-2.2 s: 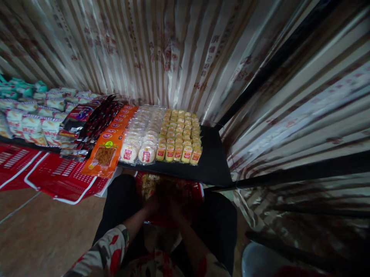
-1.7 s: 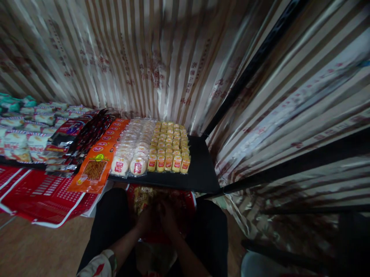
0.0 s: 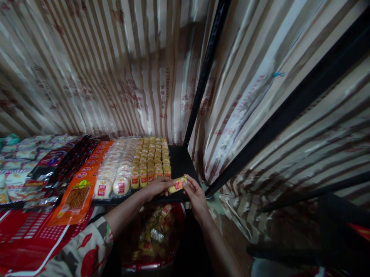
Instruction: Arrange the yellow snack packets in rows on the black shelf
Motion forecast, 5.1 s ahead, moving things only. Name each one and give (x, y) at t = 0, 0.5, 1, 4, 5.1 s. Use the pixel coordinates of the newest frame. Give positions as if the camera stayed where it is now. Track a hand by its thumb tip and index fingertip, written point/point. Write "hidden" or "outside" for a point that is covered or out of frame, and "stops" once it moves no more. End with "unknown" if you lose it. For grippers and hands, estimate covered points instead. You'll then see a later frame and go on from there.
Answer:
yellow snack packet: (177, 185) (187, 158) (176, 144) (169, 142) (169, 142)
left hand: (177, 182)/(175, 188) (182, 161)/(182, 153) (179, 151)/(179, 147) (136, 214)/(138, 207) (148, 205)/(148, 207)
right hand: (183, 182)/(185, 175) (186, 160)/(188, 157) (177, 146)/(180, 144) unknown

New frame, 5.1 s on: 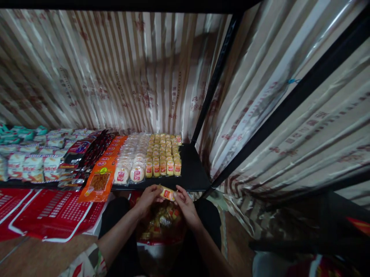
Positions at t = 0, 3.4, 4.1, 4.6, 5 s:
yellow snack packet: (168, 194) (180, 143) stops
left hand: (165, 188)/(164, 191) (196, 169)/(191, 162) (147, 219)/(150, 208) unknown
right hand: (174, 195)/(175, 188) (190, 150)/(190, 149) (156, 221)/(151, 217) unknown

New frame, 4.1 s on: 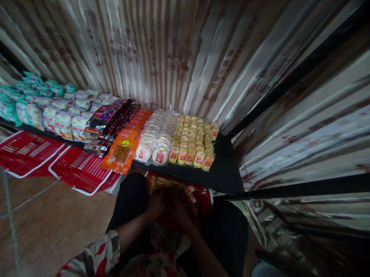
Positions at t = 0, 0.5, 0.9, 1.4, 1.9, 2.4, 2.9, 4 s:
yellow snack packet: hidden hidden hidden hidden (191, 194) (199, 192) (201, 186) (226, 143)

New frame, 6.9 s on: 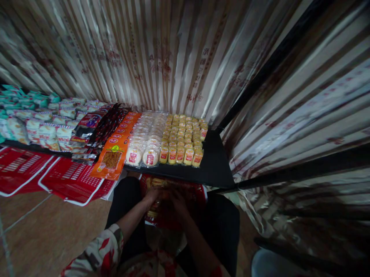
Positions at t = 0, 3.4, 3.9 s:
left hand: (163, 191)/(165, 189) (219, 180)/(211, 165) (172, 206)/(175, 201)
right hand: (169, 193)/(169, 189) (213, 163)/(211, 156) (175, 194)/(171, 189)

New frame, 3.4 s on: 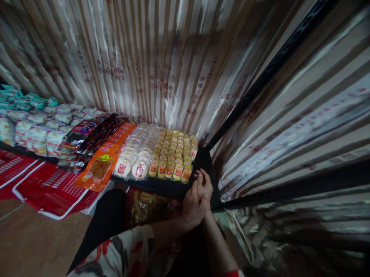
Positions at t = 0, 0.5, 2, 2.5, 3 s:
yellow snack packet: hidden hidden hidden (167, 211) (176, 205)
left hand: (204, 198)/(197, 183) (156, 225)/(160, 219) (152, 213)/(157, 204) (158, 214)/(160, 212) (168, 206)/(168, 213)
right hand: (199, 181)/(198, 173) (160, 212)/(157, 206) (167, 204)/(164, 204) (175, 202)/(172, 211) (180, 207)/(178, 204)

